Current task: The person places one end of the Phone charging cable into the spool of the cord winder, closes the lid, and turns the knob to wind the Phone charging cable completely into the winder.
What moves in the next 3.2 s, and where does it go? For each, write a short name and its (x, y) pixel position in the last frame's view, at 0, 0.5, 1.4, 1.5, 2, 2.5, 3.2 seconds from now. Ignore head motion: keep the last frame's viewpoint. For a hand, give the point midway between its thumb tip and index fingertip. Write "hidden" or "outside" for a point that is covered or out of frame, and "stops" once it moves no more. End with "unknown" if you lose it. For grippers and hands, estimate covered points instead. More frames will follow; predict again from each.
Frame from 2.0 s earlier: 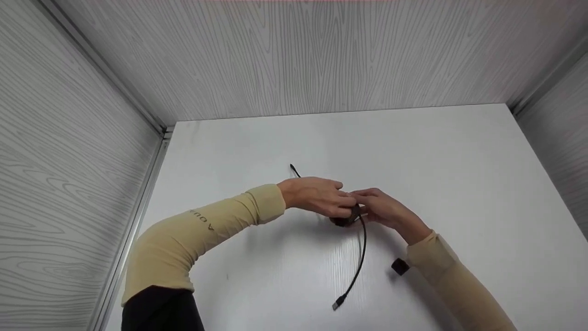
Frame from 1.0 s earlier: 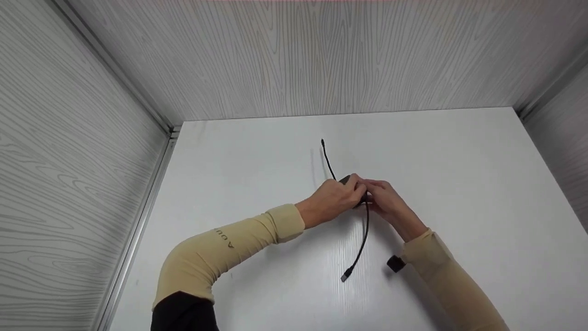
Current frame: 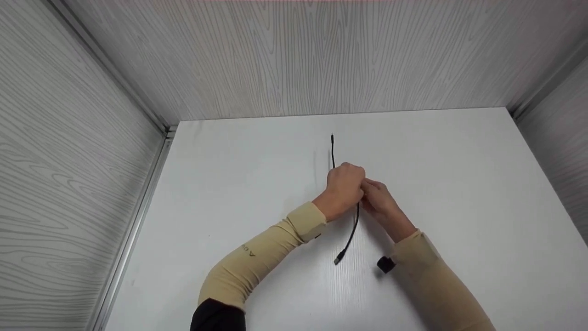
round black cord winder: (356, 188) (351, 197) (348, 215) (346, 217) (348, 209) (349, 201) (350, 198)
black phone charging cable: (356, 221) (367, 224) (378, 236) (378, 237) (379, 235) (368, 231) (359, 222)
left hand: (352, 178) (346, 188) (338, 204) (337, 205) (339, 193) (343, 188) (344, 189)
right hand: (351, 177) (348, 178) (341, 196) (339, 198) (343, 193) (348, 185) (345, 184)

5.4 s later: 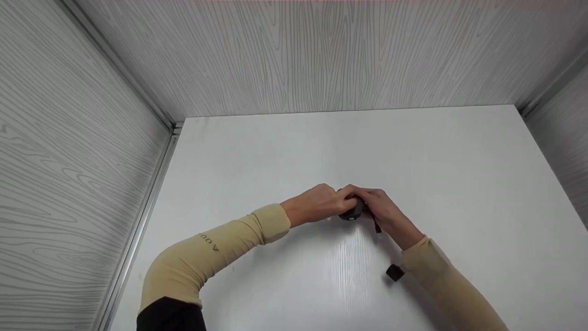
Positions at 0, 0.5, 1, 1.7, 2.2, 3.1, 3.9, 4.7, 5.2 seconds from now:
round black cord winder: (352, 208) (356, 206) (350, 219) (356, 208) (358, 200) (354, 205) (363, 212) stops
black phone charging cable: (376, 224) (377, 223) (374, 239) (379, 227) (371, 209) (373, 218) (372, 239) stops
left hand: (339, 194) (344, 196) (341, 207) (346, 197) (353, 194) (339, 195) (350, 201) (350, 205) (355, 206)
right hand: (344, 188) (346, 188) (345, 207) (349, 196) (353, 191) (350, 191) (350, 188) (357, 193) (359, 193)

